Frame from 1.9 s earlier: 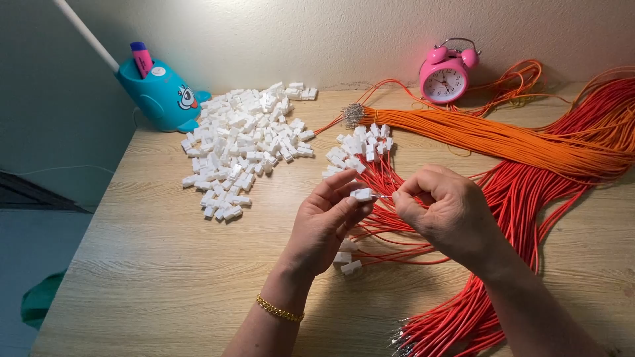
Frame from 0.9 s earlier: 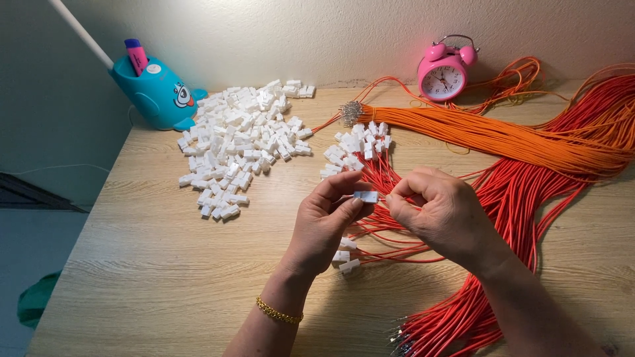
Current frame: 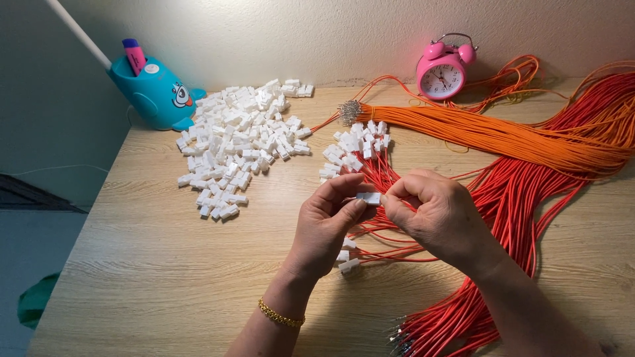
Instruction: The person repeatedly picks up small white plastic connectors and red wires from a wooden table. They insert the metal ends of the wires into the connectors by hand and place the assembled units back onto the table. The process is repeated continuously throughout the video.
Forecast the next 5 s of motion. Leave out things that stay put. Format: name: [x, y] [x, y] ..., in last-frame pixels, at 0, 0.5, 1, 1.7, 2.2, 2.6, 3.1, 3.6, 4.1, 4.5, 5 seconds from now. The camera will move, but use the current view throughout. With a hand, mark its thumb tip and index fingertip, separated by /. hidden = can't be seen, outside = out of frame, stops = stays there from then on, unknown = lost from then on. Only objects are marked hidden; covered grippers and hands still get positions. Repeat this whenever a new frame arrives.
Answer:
white plastic connector: [368, 198] [332, 184] hidden hidden hidden hidden hidden hidden hidden hidden hidden
red wire with metal tip: [385, 200] [364, 188] hidden hidden hidden hidden hidden hidden hidden hidden hidden
small bunch of red wires: hidden hidden [435, 318] [429, 255] [440, 206] [419, 180] [409, 170] [405, 169] [395, 173] [390, 181] [390, 183]
left hand: [364, 201]/[361, 175] [329, 190]/[329, 170] [328, 191]/[331, 176] [316, 187]/[319, 169] [384, 241]/[388, 216] [445, 315]/[428, 302] [289, 202]/[296, 189] [241, 198]/[245, 197] [342, 177]/[349, 171] [349, 181]/[353, 176] [354, 184]/[358, 178]
right hand: [386, 199]/[388, 209] [398, 264]/[388, 249] [441, 324]/[438, 309] [442, 269]/[425, 264] [441, 210]/[436, 225] [416, 184]/[413, 194] [395, 180]/[397, 178] [393, 179]/[394, 176] [367, 178]/[371, 177] [370, 186]/[373, 191] [380, 190]/[381, 198]

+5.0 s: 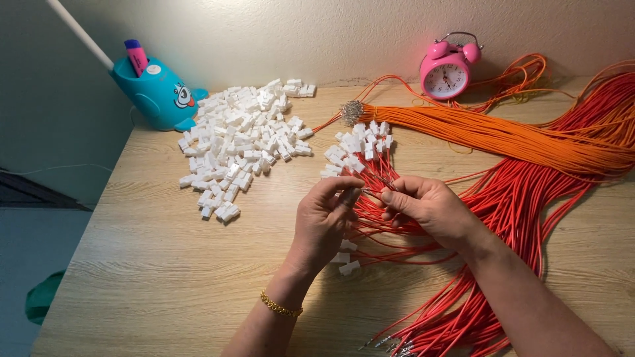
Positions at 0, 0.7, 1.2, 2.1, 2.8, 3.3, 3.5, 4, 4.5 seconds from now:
small bunch of red wires: [390, 186] [410, 183] [410, 178] [418, 183] [410, 190] [404, 188] [413, 174] [386, 196] [403, 183]
white plastic connector: [347, 196] [351, 190] [349, 185] [362, 190] [371, 199] [372, 199] [358, 193] [354, 208] hidden
left hand: [354, 188]/[357, 181] [345, 186]/[354, 170] [347, 191]/[348, 165] [358, 198]/[360, 180] [361, 200]/[365, 189] [366, 201]/[368, 189] [357, 195]/[359, 181] [358, 186]/[360, 181] [350, 189]/[353, 188]
right hand: [380, 193]/[381, 202] [388, 192]/[388, 186] [392, 181]/[392, 191] [402, 193]/[408, 200] [397, 203]/[402, 211] [390, 198]/[389, 207] [401, 171]/[394, 186] [379, 204]/[384, 224] [395, 194]/[387, 191]

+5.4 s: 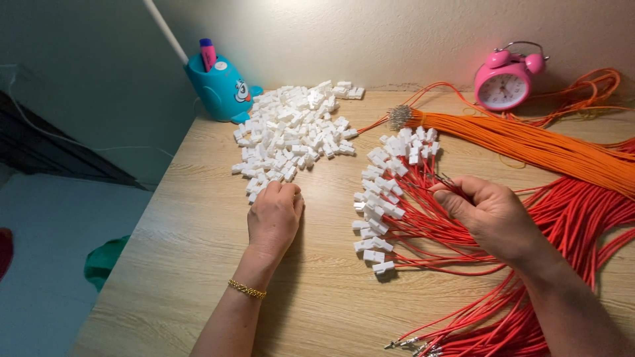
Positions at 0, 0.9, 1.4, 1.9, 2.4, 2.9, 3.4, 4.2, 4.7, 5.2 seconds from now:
small bunch of red wires: [452, 187] [460, 189] [461, 190] [451, 192] [450, 182] [438, 187] [451, 185] [460, 184] [458, 184] [459, 189]
white plastic connector: hidden [395, 177] [403, 182] [410, 189] [398, 189] hidden hidden hidden hidden hidden
white plastic connector: hidden hidden hidden hidden hidden hidden hidden hidden [329, 175] [392, 181]
left hand: [296, 198]/[294, 200] [393, 174]/[391, 168] [402, 180]/[396, 173] [411, 186]/[404, 178] [396, 179]/[388, 166] [404, 178]/[406, 181] [411, 181]/[413, 187] [286, 190]/[270, 185] [331, 172]/[337, 166] [387, 169]/[387, 174]
right hand: [438, 196]/[430, 199] [442, 197]/[447, 209] [442, 196]/[449, 210] [436, 200]/[442, 212] [433, 182]/[429, 198] [432, 191]/[426, 199] [435, 188]/[432, 191] [443, 187]/[441, 189] [440, 189]/[441, 199] [439, 194]/[442, 204]

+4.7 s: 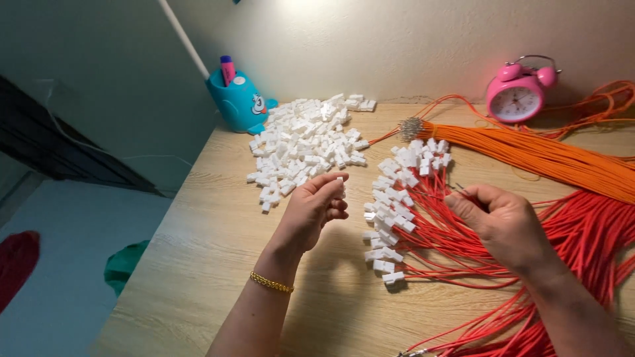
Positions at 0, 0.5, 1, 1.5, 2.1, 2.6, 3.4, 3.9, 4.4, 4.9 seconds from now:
small bunch of red wires: [468, 196] [470, 201] [469, 202] [463, 207] [457, 206] [452, 199] [448, 201] [447, 207] [476, 201] [471, 199]
white plastic connector: [340, 185] [402, 192] [405, 194] [416, 201] [422, 204] [407, 215] hidden hidden hidden hidden
left hand: [342, 183]/[348, 177] [397, 180]/[398, 186] [400, 181]/[402, 187] [411, 188]/[410, 194] [418, 191]/[415, 199] [417, 194]/[412, 190] [418, 194]/[419, 186] [418, 196]/[420, 191] [278, 188]/[275, 177] [284, 202]/[274, 192]
right hand: [450, 201]/[452, 211] [449, 205]/[453, 215] [449, 207]/[453, 217] [449, 209]/[451, 220] [443, 210]/[444, 220] [453, 196]/[441, 205] [440, 203]/[438, 212] [441, 203]/[441, 219] [451, 206]/[451, 210] [448, 208]/[449, 215]

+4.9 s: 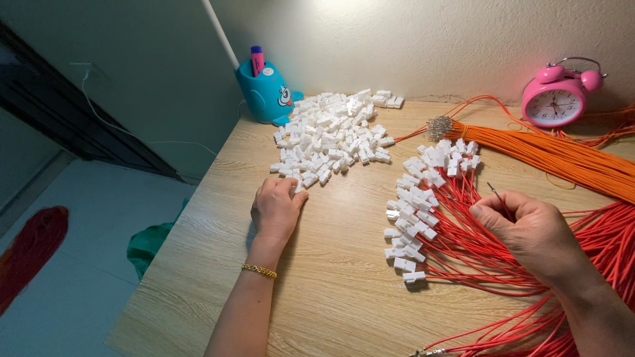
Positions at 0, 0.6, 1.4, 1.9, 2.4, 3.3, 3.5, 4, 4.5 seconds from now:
small bunch of red wires: [502, 203] [502, 206] [501, 214] [496, 216] [493, 214] [488, 210] stops
white plastic connector: hidden [388, 182] [439, 201] [443, 205] [448, 206] stops
left hand: [306, 194]/[296, 183] [386, 184]/[389, 177] [432, 189]/[437, 189] [439, 195]/[442, 192] [442, 199]/[445, 197] [440, 198]/[441, 195] [449, 212]/[445, 194] stops

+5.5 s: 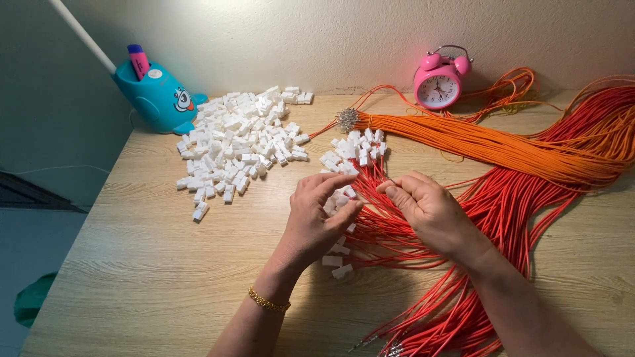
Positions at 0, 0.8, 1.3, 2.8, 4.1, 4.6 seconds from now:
small bunch of red wires: [391, 184] [391, 184] [388, 186] [396, 185] [388, 185] [376, 189]
white plastic connector: [200, 211] [200, 211] hidden [355, 173] [369, 180] [348, 171]
left hand: [361, 204]/[356, 177] [315, 179]/[309, 167] [204, 208]/[202, 205] [344, 169]/[349, 160] [362, 175]/[361, 167] [339, 173]/[335, 166]
right hand: [388, 185]/[380, 193] [389, 192]/[388, 187] [385, 193]/[384, 192] [398, 188]/[399, 190] [391, 187]/[390, 189] [416, 285]/[412, 278]

